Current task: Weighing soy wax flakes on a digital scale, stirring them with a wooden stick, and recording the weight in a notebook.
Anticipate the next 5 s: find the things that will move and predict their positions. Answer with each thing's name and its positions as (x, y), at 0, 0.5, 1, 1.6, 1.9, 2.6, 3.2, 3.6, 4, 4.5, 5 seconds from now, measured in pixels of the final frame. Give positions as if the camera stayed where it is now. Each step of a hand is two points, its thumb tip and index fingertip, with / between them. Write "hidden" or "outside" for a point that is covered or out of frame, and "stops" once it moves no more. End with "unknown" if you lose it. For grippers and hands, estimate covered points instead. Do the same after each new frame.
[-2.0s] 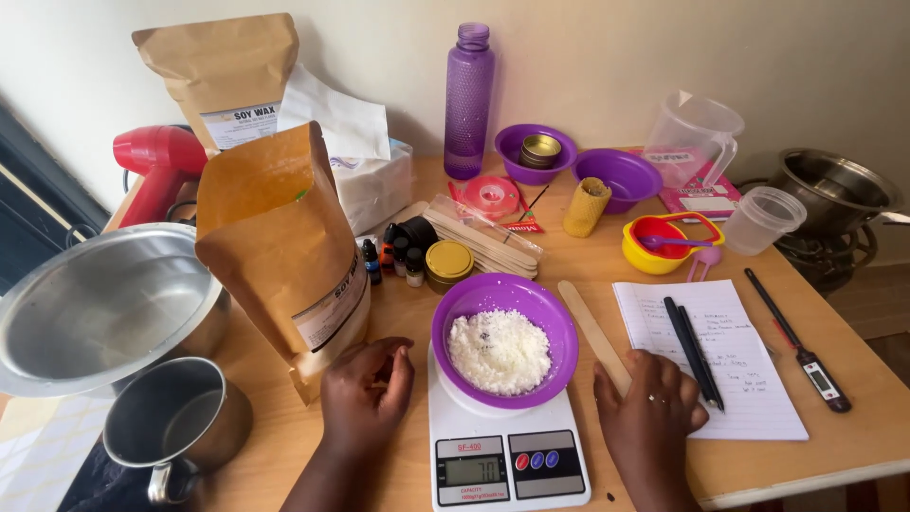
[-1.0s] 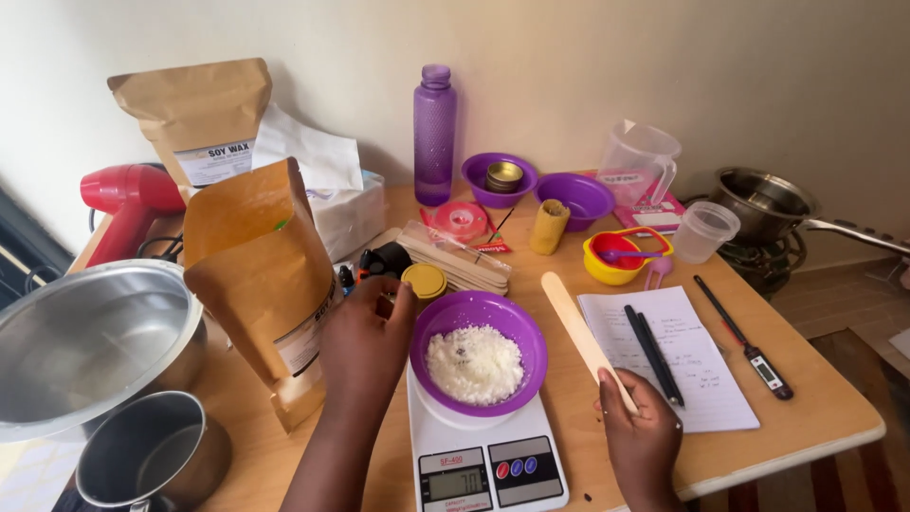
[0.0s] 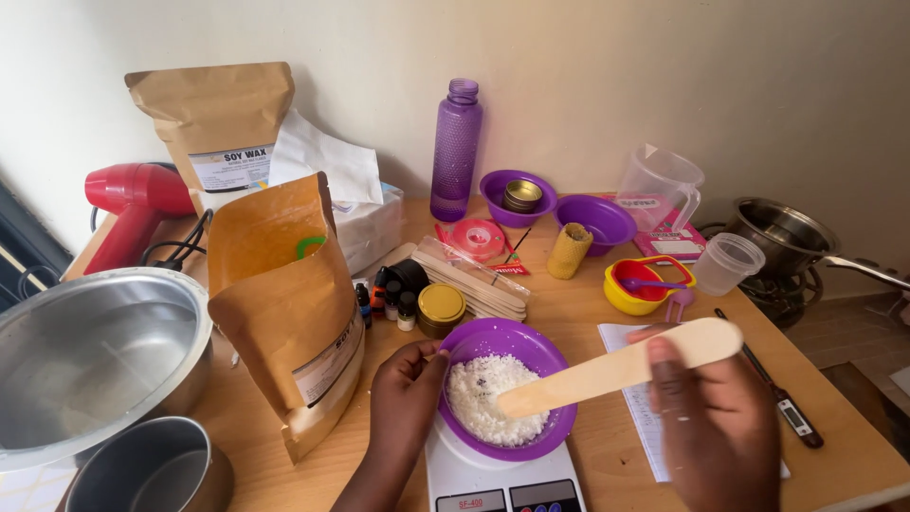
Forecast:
wide wooden stirring stick: (620, 368) (539, 386) (568, 394) (550, 386) (559, 363) (528, 354) (579, 378) (573, 352) (585, 359) (578, 354) (574, 368)
right hand: (661, 348)/(636, 339) (553, 371)/(532, 362) (589, 379)/(568, 373) (570, 375)/(546, 359) (578, 357)/(561, 337) (544, 350)/(530, 330) (595, 391)/(586, 378) (587, 365)/(581, 357) (603, 364)/(597, 358) (598, 368)/(592, 357) (597, 373)/(585, 368)

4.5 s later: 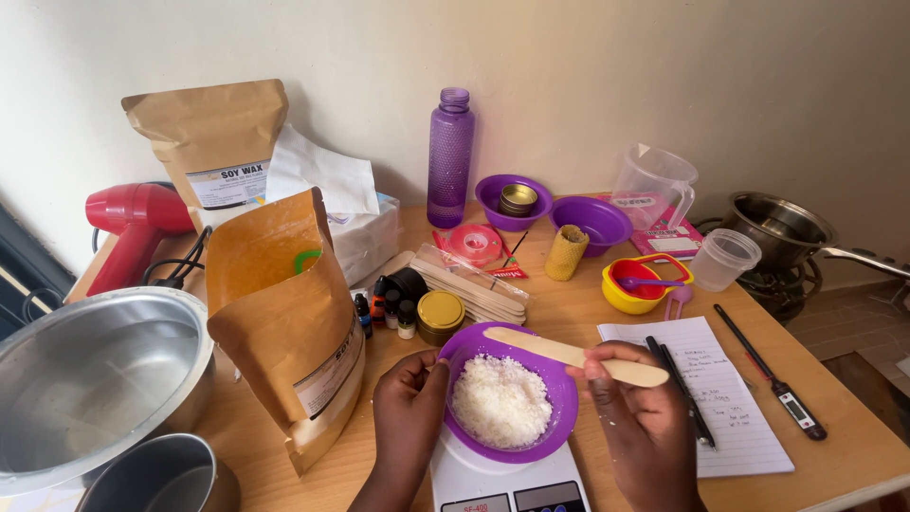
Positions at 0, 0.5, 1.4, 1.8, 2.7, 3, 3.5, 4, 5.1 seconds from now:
wide wooden stirring stick: (574, 356) (571, 371) (572, 338) (546, 342) (586, 337) (595, 334) (582, 340) (552, 354) (588, 364)
right hand: (595, 369)/(588, 358) (594, 375)/(582, 370) (568, 333)/(572, 344) (556, 340)/(549, 343) (595, 338)/(597, 337) (605, 332)/(608, 335) (602, 338)/(598, 336) (572, 352)/(560, 350) (594, 351)/(590, 358)

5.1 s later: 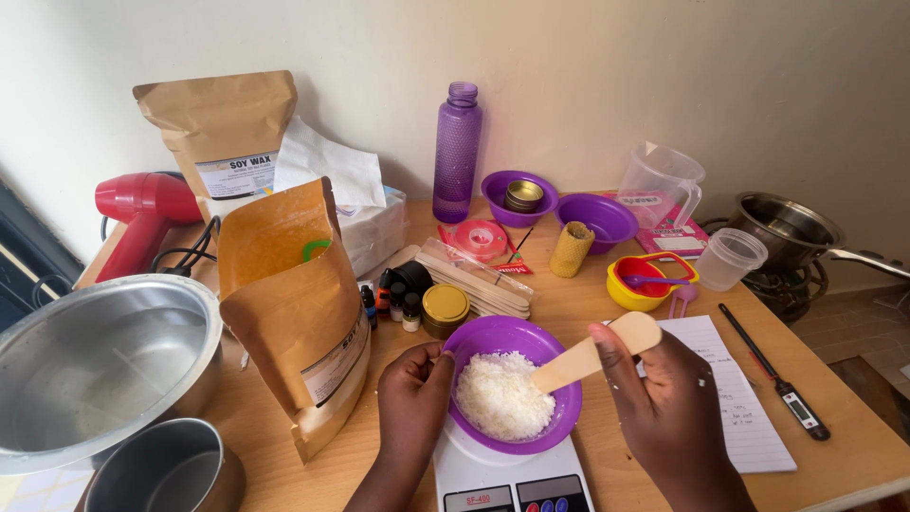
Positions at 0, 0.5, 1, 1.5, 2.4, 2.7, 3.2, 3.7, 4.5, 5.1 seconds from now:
wide wooden stirring stick: (594, 354) (600, 347) (607, 352) (601, 358) (604, 374) (578, 396) (564, 391) (552, 386) (549, 378) (524, 373)
right hand: (601, 341)/(597, 348) (613, 329)/(597, 330) (617, 330)/(610, 338) (604, 333)/(606, 347) (611, 343)/(609, 363) (558, 362)/(592, 405) (542, 363)/(581, 408) (553, 379)/(554, 405) (557, 368)/(554, 395) (534, 378)/(513, 373)

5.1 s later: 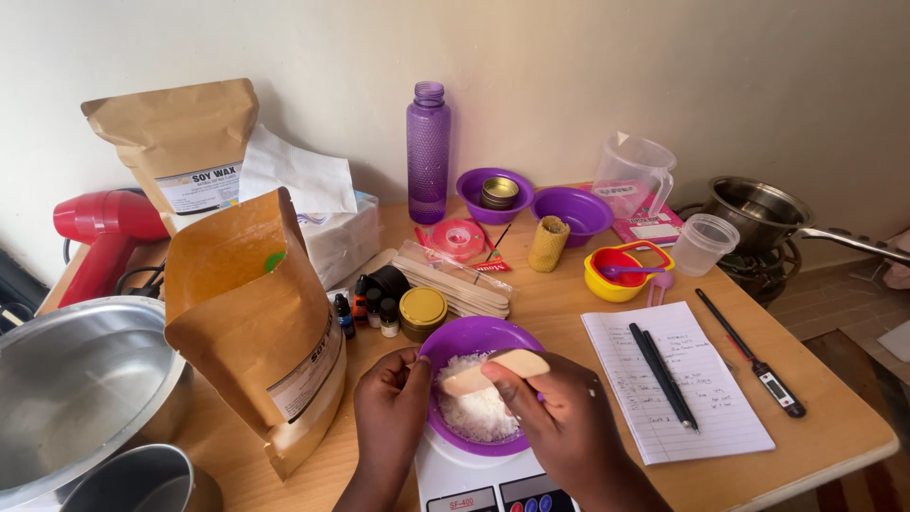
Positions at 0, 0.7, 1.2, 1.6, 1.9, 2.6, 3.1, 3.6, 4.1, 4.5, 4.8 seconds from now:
wide wooden stirring stick: (495, 373) (564, 357) (588, 377) (614, 374) (600, 368) (557, 360) (535, 365) stops
left hand: (422, 362)/(437, 359) (421, 362)/(437, 356) (412, 348)/(410, 393) (400, 344)/(431, 351) (403, 344)/(433, 351) (426, 356)/(440, 353) (426, 359)/(444, 351) (425, 356)/(443, 349) (421, 350)/(440, 365) (399, 344)/(429, 352) (404, 346)/(432, 353)
right hand: (501, 378)/(482, 374) (571, 348)/(580, 388) (601, 370)/(587, 392) (646, 371)/(625, 358) (632, 364)/(615, 345) (597, 351)/(574, 377) (582, 383)/(580, 392) (606, 404)/(601, 382) (609, 410)/(592, 400) stops

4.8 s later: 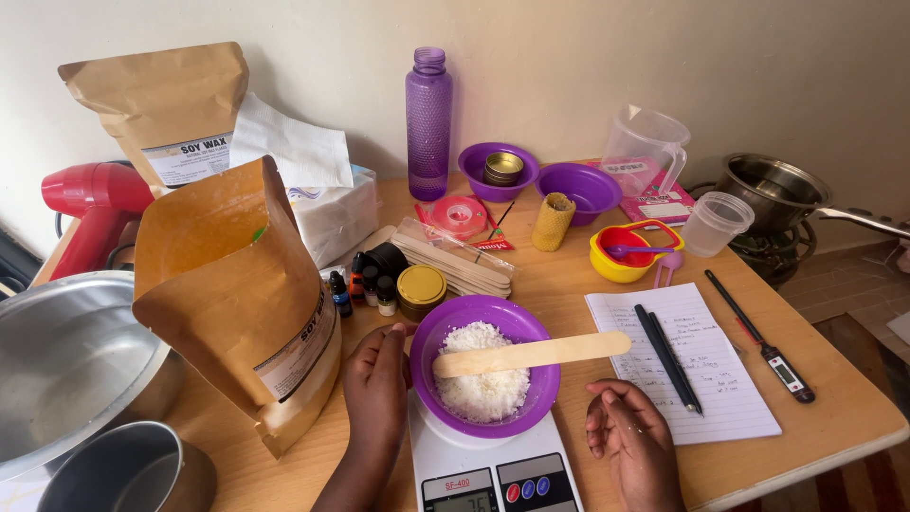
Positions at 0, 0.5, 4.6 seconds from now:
steel mug with handle: (125, 474) (125, 474) (463, 381)
left hand: (397, 326)/(426, 335) (415, 333)/(428, 332) (461, 474)/(475, 471)

